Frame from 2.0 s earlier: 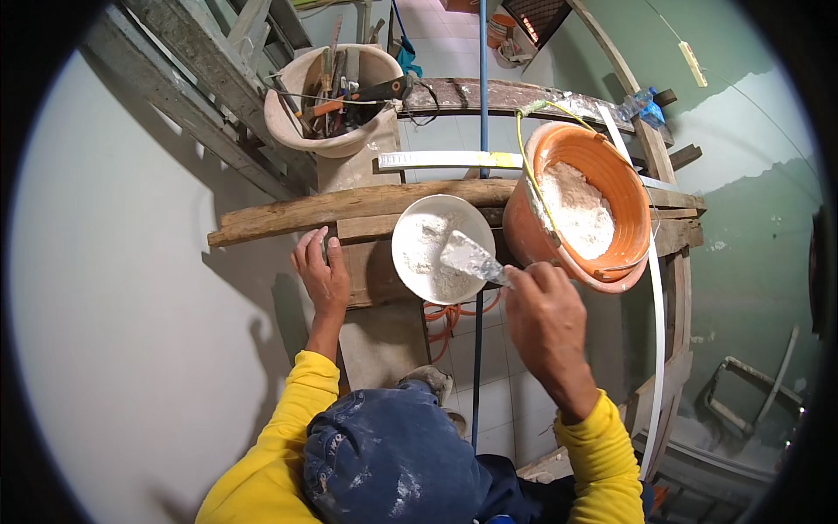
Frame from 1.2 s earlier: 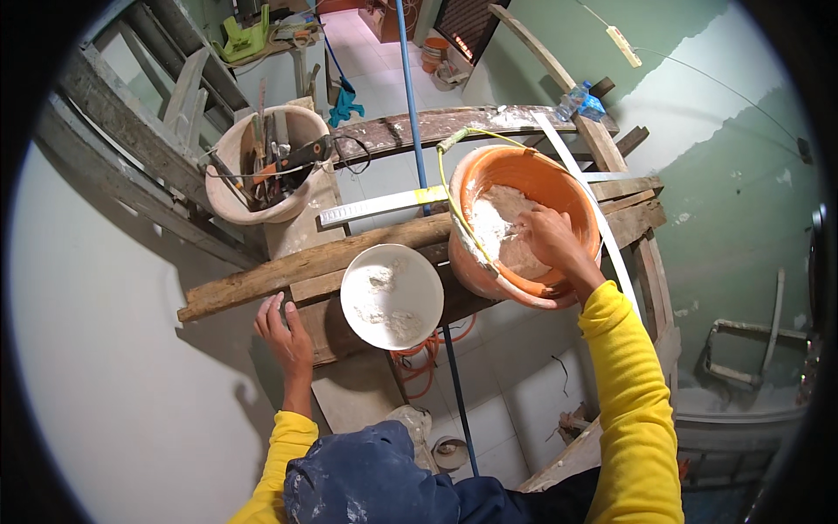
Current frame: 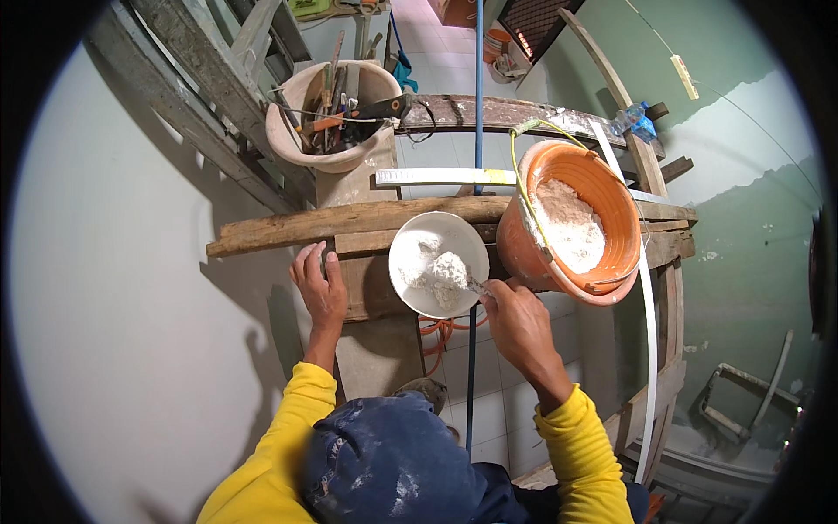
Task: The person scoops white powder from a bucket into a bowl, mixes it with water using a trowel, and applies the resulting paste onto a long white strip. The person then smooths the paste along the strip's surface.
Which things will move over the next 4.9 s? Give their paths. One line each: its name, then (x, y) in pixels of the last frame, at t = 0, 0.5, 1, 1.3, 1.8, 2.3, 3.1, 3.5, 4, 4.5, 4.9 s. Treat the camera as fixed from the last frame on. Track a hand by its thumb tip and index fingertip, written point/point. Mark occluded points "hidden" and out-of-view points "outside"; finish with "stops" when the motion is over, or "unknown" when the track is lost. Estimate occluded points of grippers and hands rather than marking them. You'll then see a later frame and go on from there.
metal putty knife: (465, 279) (454, 284) (593, 220) (563, 223) (585, 222) (510, 256) (454, 254) (589, 212) (558, 227) (578, 224) (585, 231)
right hand: (488, 302)/(491, 293) (483, 309)/(482, 306) (623, 239)/(622, 232) (580, 227)/(580, 224) (598, 234)/(599, 228) (540, 283)/(545, 269) (477, 271)/(480, 268) (619, 245)/(622, 232) (579, 229)/(575, 226) (592, 237)/(592, 228) (608, 256)/(610, 241)

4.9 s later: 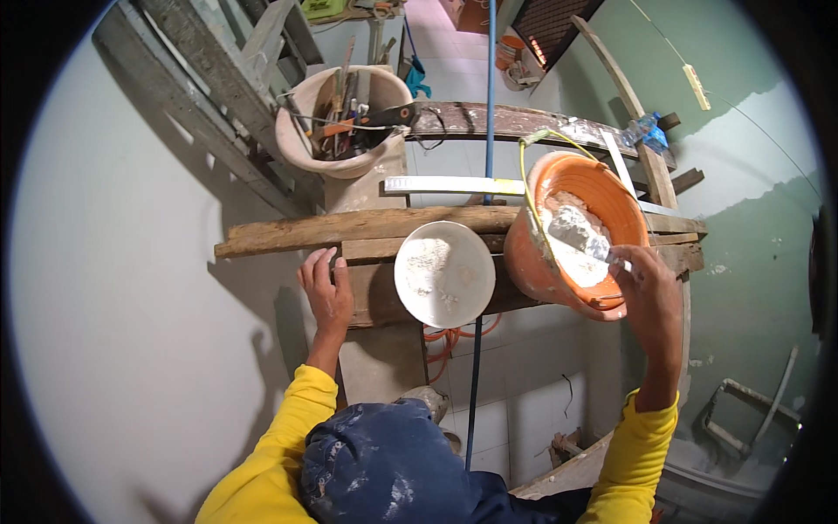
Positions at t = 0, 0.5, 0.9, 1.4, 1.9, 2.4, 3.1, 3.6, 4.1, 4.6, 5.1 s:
metal putty knife: (591, 244) (446, 288) (452, 284) (550, 239) (568, 247) (598, 235) (488, 289) (469, 272) (474, 285) (583, 236) (571, 232)
right hand: (613, 269)/(615, 254) (477, 306)/(473, 295) (479, 304)/(475, 297) (577, 272)/(580, 253) (588, 249)/(581, 248) (611, 250)/(610, 241) (518, 315)/(521, 303) (487, 293)/(487, 288) (503, 313)/(512, 300) (604, 243)/(605, 240) (583, 242)/(584, 236)

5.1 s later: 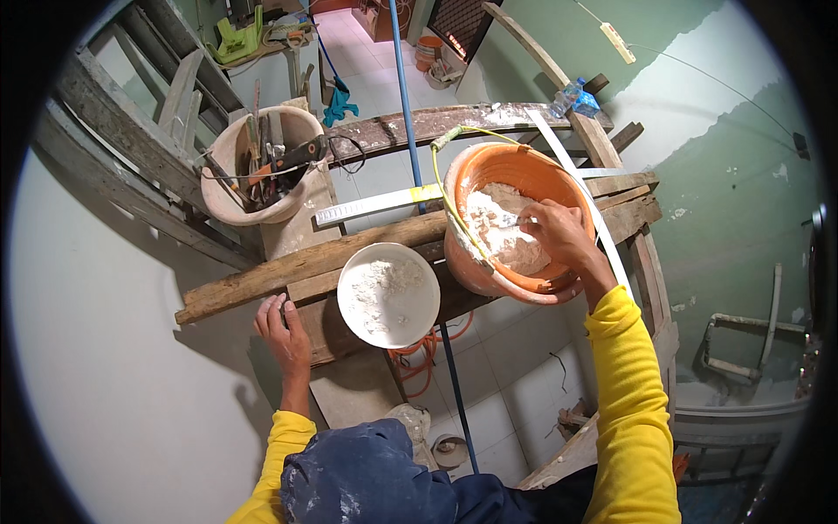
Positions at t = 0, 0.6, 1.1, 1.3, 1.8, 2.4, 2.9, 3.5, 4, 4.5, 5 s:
metal putty knife: (512, 221) (490, 267) (411, 319) (421, 305) (519, 216) (508, 237) (536, 219) (417, 297) (398, 269) (394, 275) (512, 251)
right hand: (525, 228)/(526, 222) (521, 286)/(522, 272) (452, 331)/(448, 321) (459, 323)/(452, 311) (553, 250)/(556, 232) (521, 240)/(521, 234) (555, 227)/(555, 217) (447, 308)/(455, 300) (425, 284)/(426, 281) (414, 287)/(424, 286) (539, 274)/(542, 262)

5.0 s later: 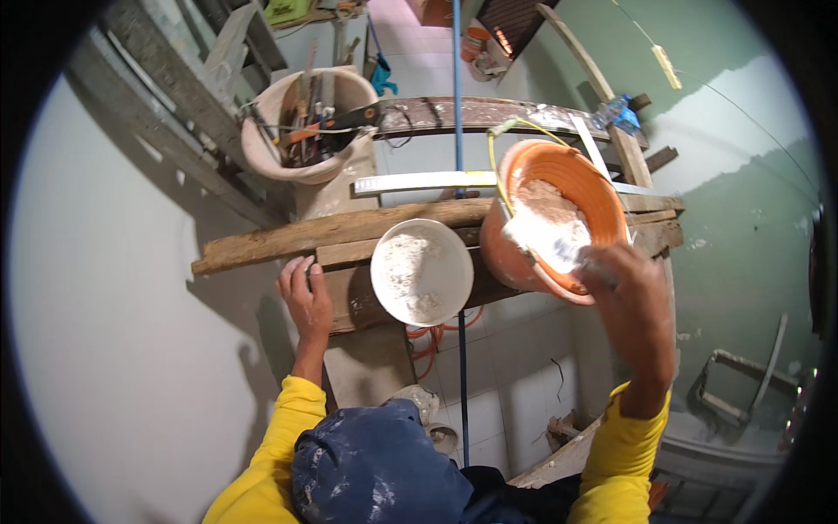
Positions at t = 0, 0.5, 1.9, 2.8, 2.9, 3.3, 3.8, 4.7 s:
metal putty knife: (557, 248) (565, 220) (447, 295) (441, 293) (440, 294) (503, 270) (544, 226) (574, 237)
right hand: (579, 274)/(583, 263) (585, 224)/(585, 225) (475, 314)/(481, 306) (473, 315)/(476, 309) (472, 316)/(474, 312) (539, 298)/(542, 283) (564, 228)/(566, 223) (590, 267)/(595, 253)

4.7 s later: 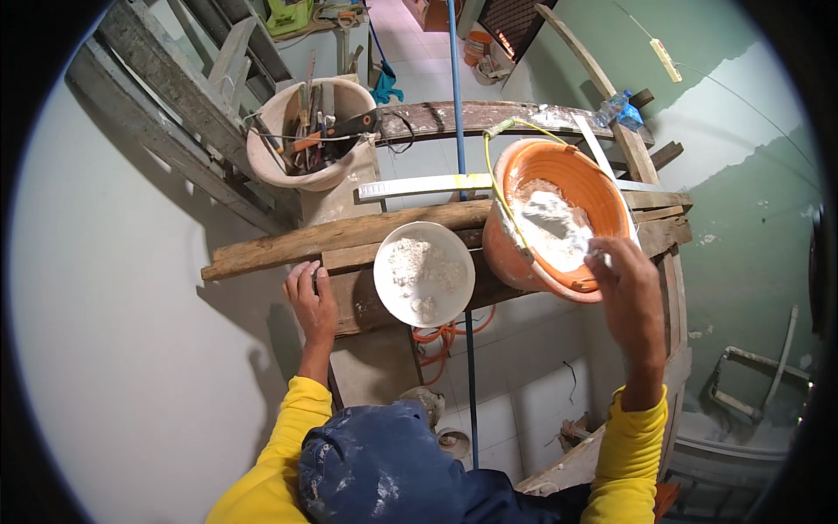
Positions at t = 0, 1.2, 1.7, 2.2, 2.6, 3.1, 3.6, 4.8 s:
metal putty knife: (571, 233) (449, 284) (593, 237) (554, 230) (563, 222) (535, 247) (433, 282) (528, 241)
right hand: (588, 263)/(593, 248) (479, 307)/(485, 295) (624, 235)/(623, 236) (563, 236)/(564, 232) (580, 234)/(582, 228) (562, 273)/(566, 258) (453, 292)/(452, 286) (571, 266)/(573, 240)

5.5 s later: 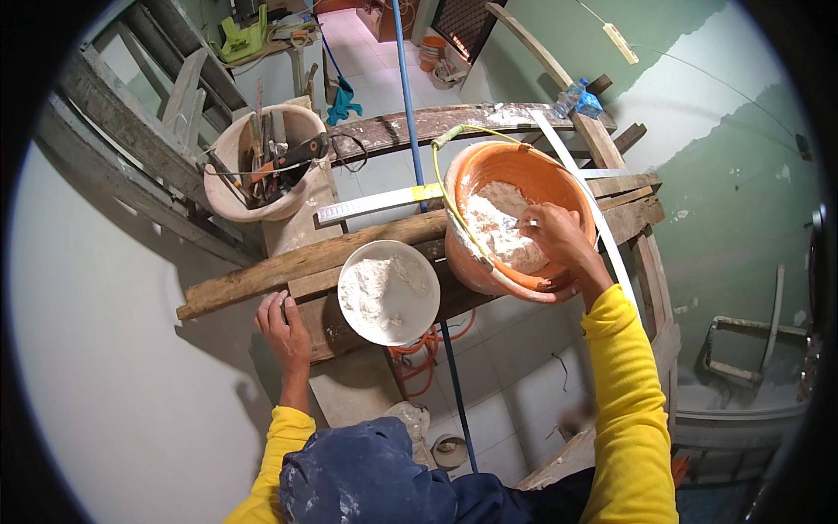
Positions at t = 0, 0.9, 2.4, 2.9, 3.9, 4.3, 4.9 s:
metal putty knife: (516, 224) (427, 307) (539, 215) (510, 227) (414, 313) (420, 307) (529, 216)
right hand: (523, 231)/(526, 225) (462, 322)/(461, 312) (565, 218)/(565, 215) (522, 230)/(522, 227) (450, 328)/(452, 325) (453, 323)/(454, 323) (547, 216)/(545, 213)

